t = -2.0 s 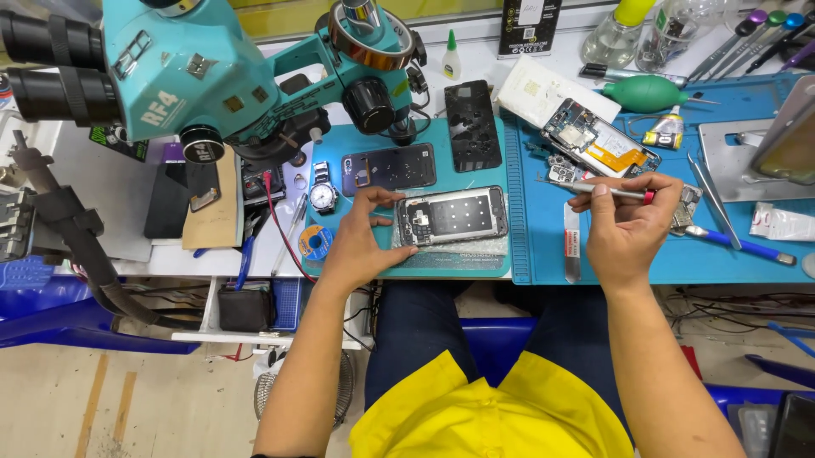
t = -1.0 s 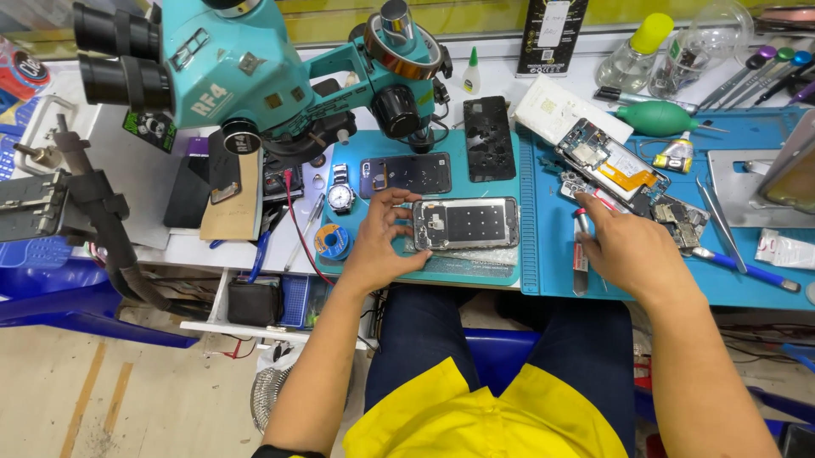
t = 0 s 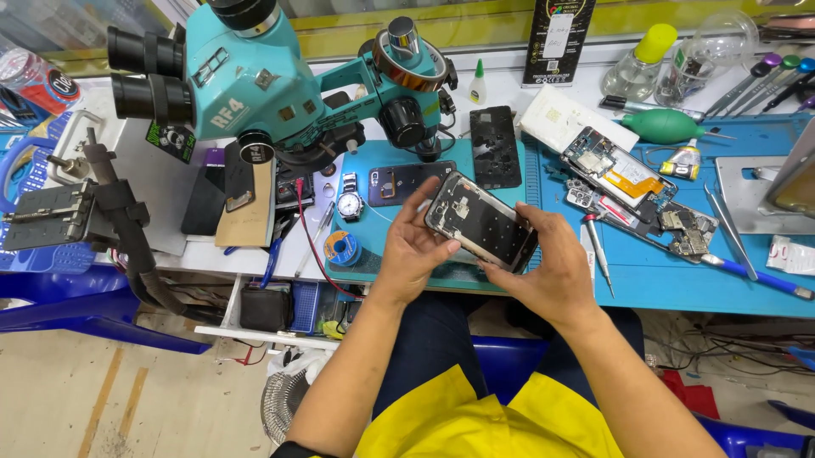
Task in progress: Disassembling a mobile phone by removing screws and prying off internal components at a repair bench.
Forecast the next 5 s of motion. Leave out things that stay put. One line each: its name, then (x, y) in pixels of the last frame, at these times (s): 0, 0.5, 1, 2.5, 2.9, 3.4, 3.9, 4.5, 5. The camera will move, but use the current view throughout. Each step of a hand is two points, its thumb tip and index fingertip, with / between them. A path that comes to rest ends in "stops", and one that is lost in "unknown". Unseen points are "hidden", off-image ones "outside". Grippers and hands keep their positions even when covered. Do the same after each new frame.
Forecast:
black smartphone without back cover: (483, 223) (439, 233) (456, 217) (462, 218) stops
white box: (565, 122) (565, 122) (565, 122) (565, 106) (563, 105) (568, 100) (569, 98) (575, 96) (581, 98)
opened phone with orange battery tab: (618, 170) (618, 170) (618, 170) (591, 133) (613, 143) (644, 159) stops
piece of bubble wrap: (466, 257) (466, 257) (501, 243) (481, 252) stops
left hand: (460, 244)/(435, 181) (462, 242)/(442, 223) (476, 228)/(456, 205) (483, 235)/(464, 210) (480, 235)/(462, 209) (475, 243)/(460, 211) stops
right hand: (488, 258)/(520, 205) (494, 263)/(494, 237) (493, 276)/(492, 268) (578, 146)/(588, 107) (584, 162)/(575, 155) (582, 155)/(579, 158) (577, 153)/(579, 154) (589, 149)/(589, 151) (572, 145)/(586, 141)

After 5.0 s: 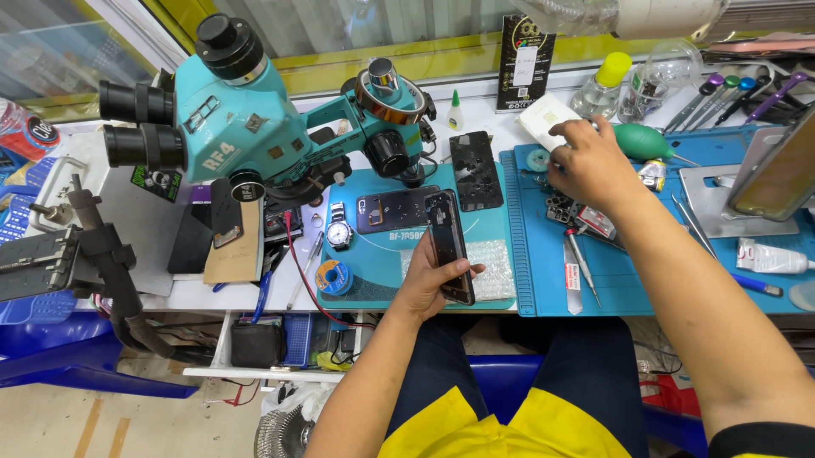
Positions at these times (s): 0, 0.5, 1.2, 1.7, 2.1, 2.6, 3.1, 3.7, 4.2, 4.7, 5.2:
black smartphone without back cover: (450, 247) (457, 246) (457, 247) (457, 245) (458, 244) (459, 244) (461, 246) (487, 223) (501, 233) (494, 235) (490, 238)
small SIM card tray: hidden (487, 211) (482, 216) (525, 184) (491, 209) (475, 219) hidden hidden hidden hidden hidden
left hand: (470, 263)/(450, 237) (486, 257)/(459, 231) (489, 260)/(460, 231) (488, 256)/(458, 232) (484, 249)/(457, 228) (490, 248)/(459, 224) (493, 251)/(462, 225) (454, 224)/(471, 199) (462, 226)/(473, 234) (455, 228)/(469, 237) (466, 248)/(466, 241)
right hand: (548, 165)/(560, 161) (489, 215)/(495, 204) (483, 223)/(489, 217) (524, 191)/(523, 184) (500, 216)/(493, 211) (483, 233)/(475, 220) (488, 237)/(483, 223) (480, 256)/(493, 219) (538, 220)/(493, 231) (526, 232)/(504, 212) (530, 241)/(522, 217)

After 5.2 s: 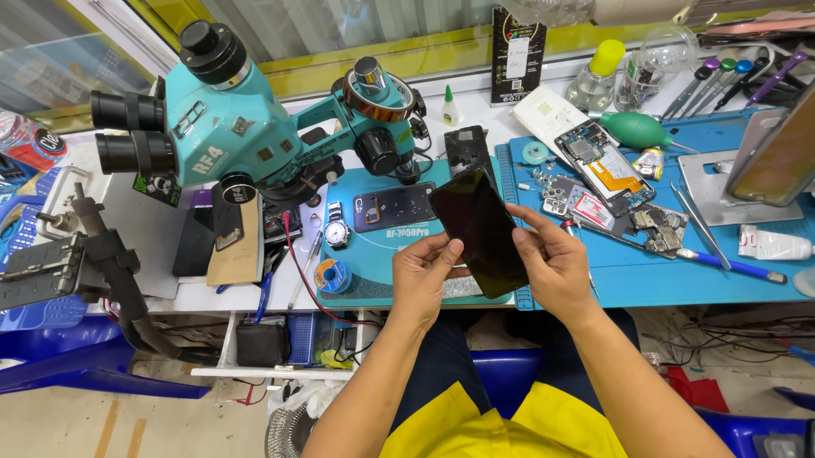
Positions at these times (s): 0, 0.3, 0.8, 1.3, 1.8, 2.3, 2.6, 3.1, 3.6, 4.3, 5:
black smartphone without back cover: (481, 233) (482, 232) (478, 230) (465, 231) (462, 232) (463, 236) (462, 236) (466, 237) stops
left hand: (458, 243)/(459, 236) (463, 239)/(461, 232) (452, 232)/(467, 222) (427, 228)/(473, 223) (423, 230)/(480, 228) (427, 228)/(479, 227) (424, 228)/(476, 228) (425, 223)/(476, 229) (426, 229)/(475, 232) stops
right hand: (522, 234)/(513, 210) (524, 231)/(514, 206) (517, 230)/(521, 196) (475, 277)/(489, 207) (520, 229)/(503, 211) (507, 236)/(491, 215) (507, 240)/(497, 213) (508, 241)/(497, 213) (496, 245)/(501, 218) stops

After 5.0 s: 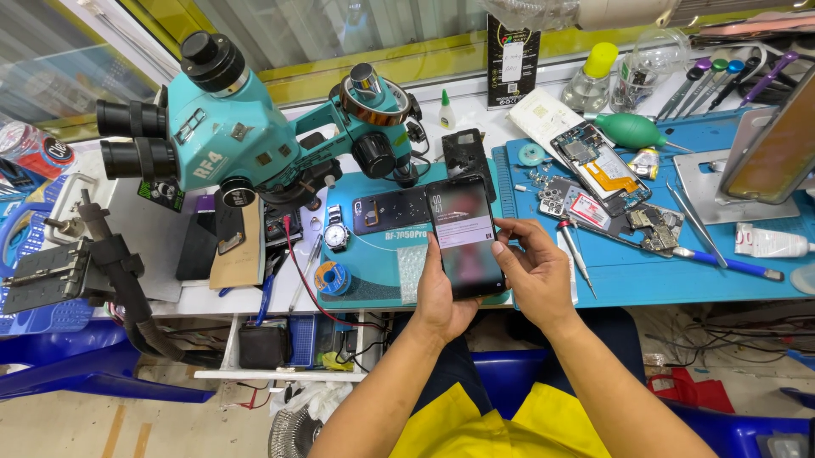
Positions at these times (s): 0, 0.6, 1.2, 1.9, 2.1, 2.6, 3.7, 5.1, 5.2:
left hand: (427, 228)/(475, 233) (427, 229)/(474, 236) (426, 226)/(475, 234) (431, 226)/(484, 231) (433, 230)/(496, 237) (433, 233)/(483, 227) (476, 242)/(460, 223) (465, 258)/(448, 238) (459, 257)/(442, 241)
right hand: (495, 244)/(495, 223) (495, 244)/(495, 223) (494, 245)/(494, 223) (506, 230)/(488, 195) (565, 182)/(555, 163) (496, 258)/(477, 237) (493, 266)/(488, 249) (499, 219)/(495, 217) (498, 220)/(493, 215)

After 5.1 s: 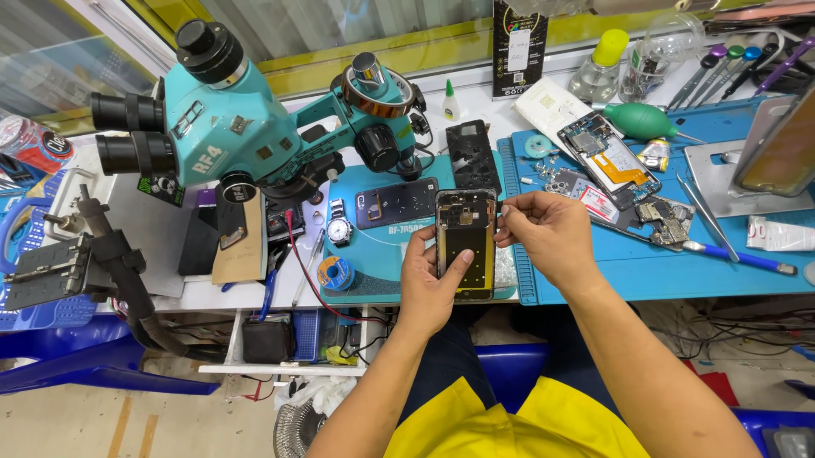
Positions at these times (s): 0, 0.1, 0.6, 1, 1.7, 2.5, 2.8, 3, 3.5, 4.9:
black smartphone without back cover: (466, 244) (463, 242) (425, 249) (422, 250) (418, 249) (418, 247) (417, 247) (419, 247) (414, 208) (459, 219)
small SIM card tray: (499, 210) (498, 210) (471, 221) (463, 226) (462, 214) (462, 200) (446, 193) (435, 189) hidden hidden
left hand: (470, 253)/(452, 232) (464, 252)/(447, 235) (428, 257)/(441, 264) (434, 259)/(438, 265) (424, 256)/(435, 264) (423, 254)/(434, 262) (423, 253)/(432, 263) (423, 253)/(432, 262) (424, 224)/(401, 226) (442, 225)/(444, 202)
right hand: (505, 213)/(501, 210) (504, 214)/(499, 209) (487, 219)/(480, 222) (471, 224)/(470, 225) (468, 212)/(466, 223) (469, 199)/(466, 208) (453, 189)/(453, 195) (445, 181)/(445, 185) (459, 254)/(465, 218) (476, 282)/(477, 258)

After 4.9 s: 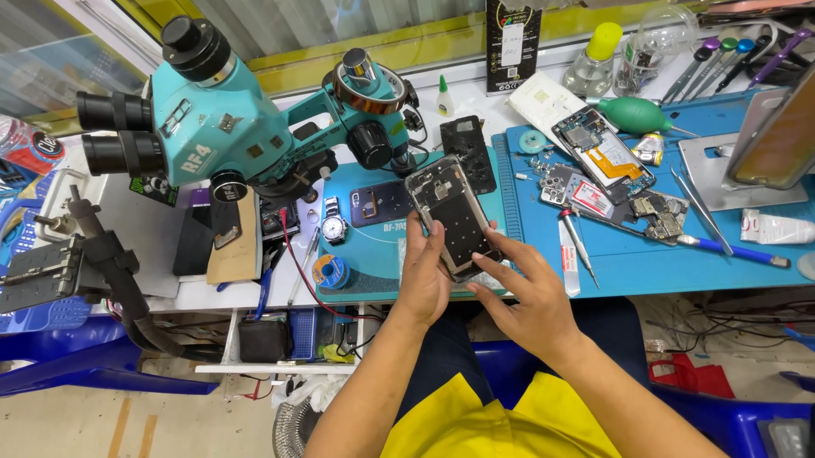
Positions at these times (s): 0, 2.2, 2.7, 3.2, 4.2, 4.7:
black smartphone without back cover: (453, 216) (476, 221) (483, 225) (494, 228) (486, 230) (484, 217)
left hand: (436, 222)/(439, 199) (486, 239)/(466, 192) (493, 244)/(474, 194) (511, 254)/(473, 191) (514, 266)/(461, 196) (509, 264)/(449, 192)

